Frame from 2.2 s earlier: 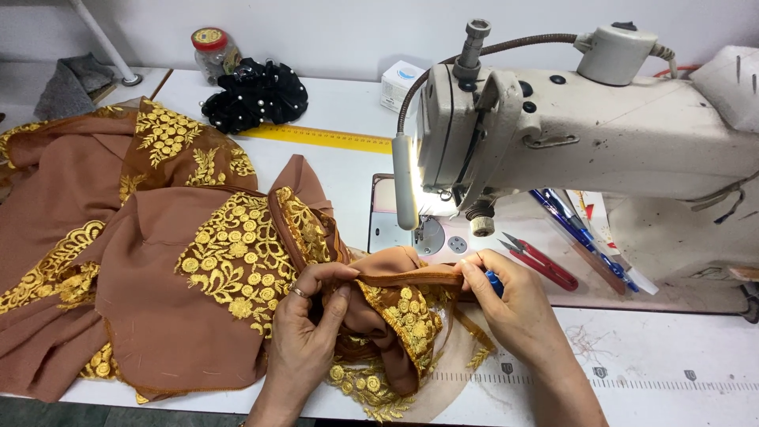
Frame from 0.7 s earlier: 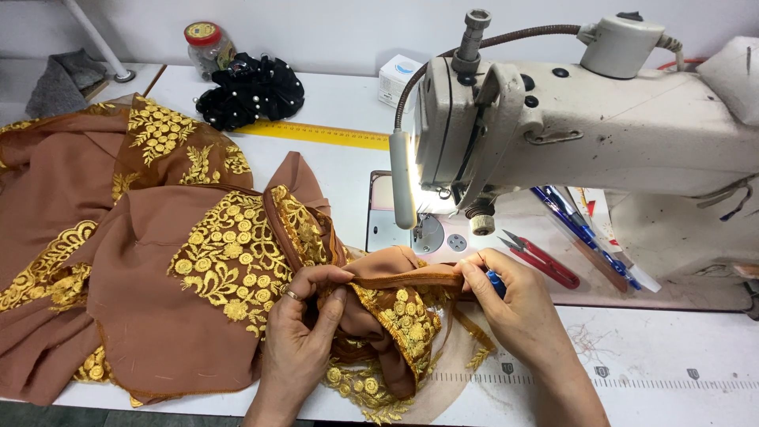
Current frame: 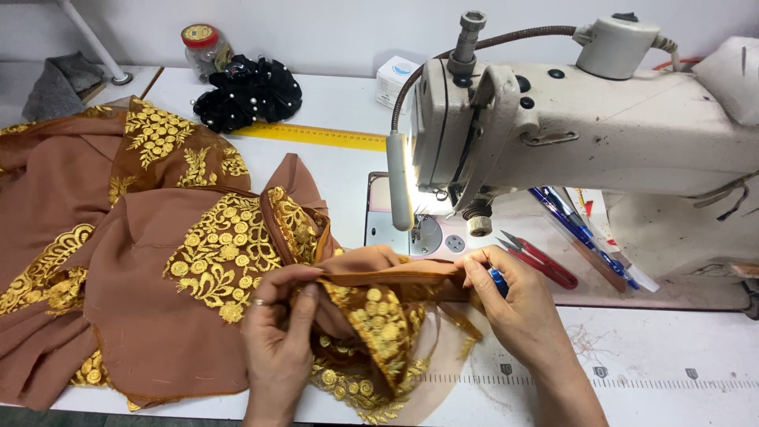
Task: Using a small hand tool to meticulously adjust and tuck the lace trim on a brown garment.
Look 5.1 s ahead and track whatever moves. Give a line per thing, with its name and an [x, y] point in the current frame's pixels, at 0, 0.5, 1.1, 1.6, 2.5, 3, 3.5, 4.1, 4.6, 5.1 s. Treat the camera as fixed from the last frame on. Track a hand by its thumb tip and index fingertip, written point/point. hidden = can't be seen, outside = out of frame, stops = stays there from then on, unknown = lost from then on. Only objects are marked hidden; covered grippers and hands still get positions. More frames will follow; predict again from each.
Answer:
brown garment with gold lace: [213, 261] [213, 261] [216, 259] [232, 262] [227, 255] stops
blue-handled seam ripper: [498, 280] [497, 280] [503, 276] [508, 276] [498, 282] [469, 303] [492, 294] [522, 283] [521, 282] [507, 284]
left hand: [313, 290]/[315, 274] [297, 285]/[297, 269] [315, 288]/[310, 252] [403, 309]/[419, 278] [351, 264]/[366, 256] [376, 271]/[393, 266] [335, 261]/[350, 250] [334, 266]/[349, 257] [334, 264]/[348, 255] [363, 267]/[364, 248]
right hand: [467, 262]/[457, 278] [462, 265]/[459, 278] [471, 261]/[469, 275] [480, 259]/[470, 269] [461, 270]/[447, 258] [435, 304]/[417, 274] [443, 297]/[438, 294] [473, 276]/[474, 274] [473, 275]/[467, 269] [462, 275]/[454, 276]

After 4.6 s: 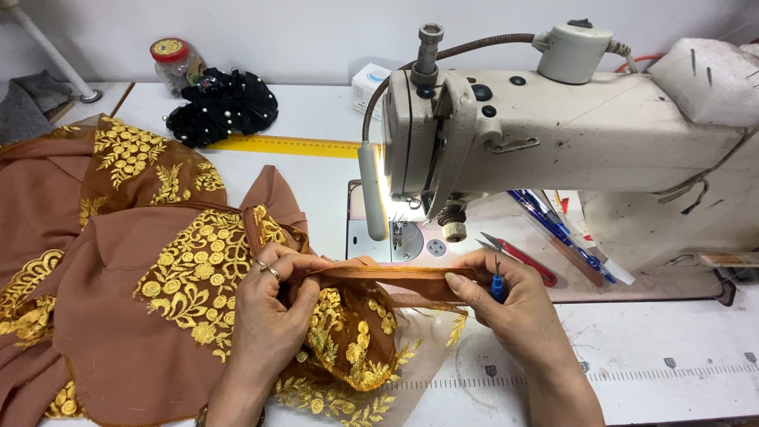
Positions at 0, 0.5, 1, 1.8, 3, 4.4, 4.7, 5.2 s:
blue-handled seam ripper: [498, 285] [484, 287] [492, 288] hidden [471, 313] [470, 310] [468, 311] [472, 303]
left hand: [312, 278]/[326, 267] [341, 280]/[342, 259] [435, 298]/[441, 263] [409, 282]/[414, 283] [409, 285]/[416, 282] [407, 288]/[412, 285] [420, 292]/[419, 290] [417, 297]/[414, 305]
right hand: [451, 280]/[446, 275] [440, 281]/[432, 282] [441, 288]/[432, 287] [440, 290]/[416, 274] [431, 295]/[412, 275] [431, 294]/[409, 278] [431, 296]/[409, 279] [436, 293]/[419, 290]

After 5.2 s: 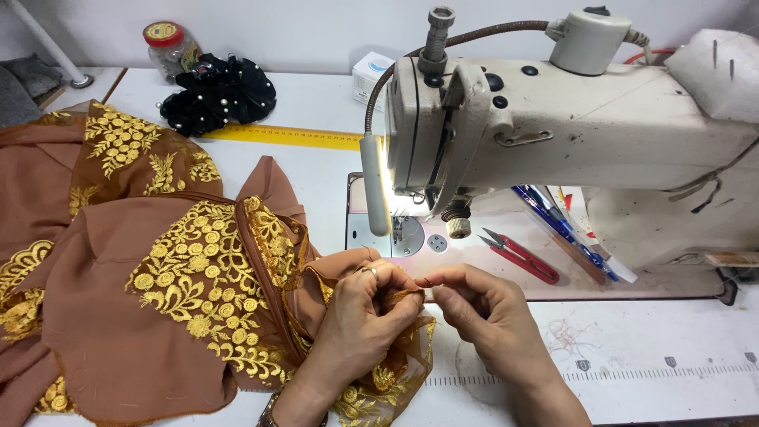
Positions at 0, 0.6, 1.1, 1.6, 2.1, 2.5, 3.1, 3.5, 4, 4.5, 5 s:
blue-handled seam ripper: [472, 302] [477, 292] [479, 293] [483, 299] [550, 290] [527, 319] [500, 294] [514, 293] [507, 336] [527, 292] [543, 291]
left hand: [417, 295]/[413, 303] [417, 302]/[408, 312] [426, 301]/[422, 308] [433, 304]/[431, 304] [432, 305]/[425, 312] [435, 311]/[435, 311] [440, 316]/[432, 319] [449, 328]/[441, 313] [430, 303]/[428, 299] [441, 321]/[446, 304] [447, 325]/[441, 297]
right hand: [435, 291]/[419, 288] [431, 303]/[426, 264] [436, 292]/[436, 297] [446, 296]/[455, 309] [510, 284]/[520, 295] [492, 314]/[487, 339] [472, 289]/[473, 310] [482, 285]/[476, 307] [462, 343]/[476, 361] [501, 279]/[496, 318] [511, 275]/[499, 307]

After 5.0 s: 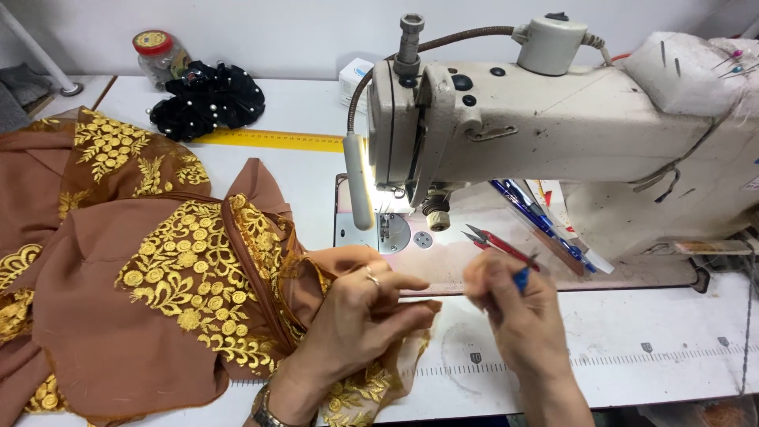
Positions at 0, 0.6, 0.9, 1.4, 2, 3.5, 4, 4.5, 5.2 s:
blue-handled seam ripper: [521, 279] [501, 291] [513, 290] [489, 309] [487, 316] [502, 307] [511, 301] [519, 300] [478, 330]
left hand: [431, 315]/[425, 288] [418, 314]/[418, 279] [412, 312]/[414, 294] [441, 333]/[441, 325] [456, 339]/[449, 344] [421, 317]/[413, 314] [374, 307]/[369, 314] [403, 312]/[399, 320] [423, 334]/[421, 332]
right hand: [490, 264]/[480, 296] [469, 278]/[491, 311] [480, 278]/[507, 313] [450, 297]/[494, 325] [452, 303]/[490, 334] [468, 293]/[466, 308] [464, 283]/[511, 314] [477, 283]/[514, 317] [444, 307]/[450, 329]

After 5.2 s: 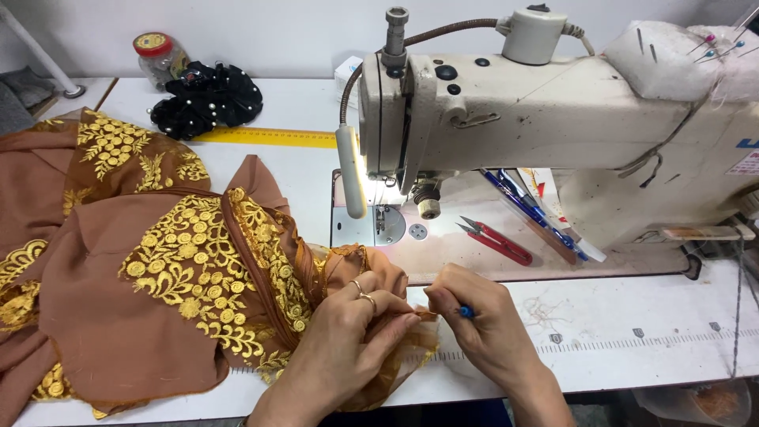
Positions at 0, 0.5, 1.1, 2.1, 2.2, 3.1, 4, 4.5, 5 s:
blue-handled seam ripper: [466, 312] [471, 310] [496, 298] [501, 294] [498, 295] [473, 307] [512, 294] [510, 306] [542, 315]
left hand: [413, 317]/[412, 316] [425, 328]/[425, 299] [387, 307]/[387, 303] [424, 324]/[427, 296] [421, 313]/[420, 313] [406, 318]/[409, 314] [345, 306]/[344, 305] [469, 331]/[471, 293] [494, 326]/[485, 361]
right hand: [433, 290]/[440, 313] [437, 289]/[442, 309] [452, 275]/[491, 306] [456, 270]/[496, 303] [455, 274]/[493, 303] [431, 290]/[458, 311] [470, 272]/[502, 304] [466, 283]/[490, 315] [498, 283]/[515, 322]

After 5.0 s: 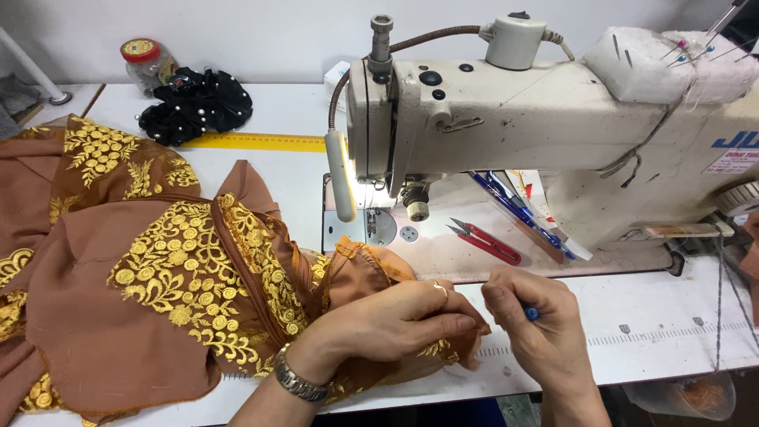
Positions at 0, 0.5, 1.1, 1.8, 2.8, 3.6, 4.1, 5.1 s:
blue-handled seam ripper: [530, 313] [504, 298] [464, 305] [474, 303] [476, 289] [483, 290] [502, 286] [486, 294]
left hand: [483, 325]/[476, 360] [415, 302]/[417, 296] [397, 312]/[404, 301] [401, 314]/[393, 307] [306, 335]/[322, 299] [362, 318]/[372, 296] [339, 312]/[341, 295] [410, 328]/[414, 296]
right hand: [487, 284]/[504, 321] [462, 282]/[455, 288] [432, 282]/[425, 300] [432, 279]/[453, 313] [433, 266]/[471, 297] [442, 264]/[476, 297] [460, 260]/[495, 296] [445, 268]/[478, 299]

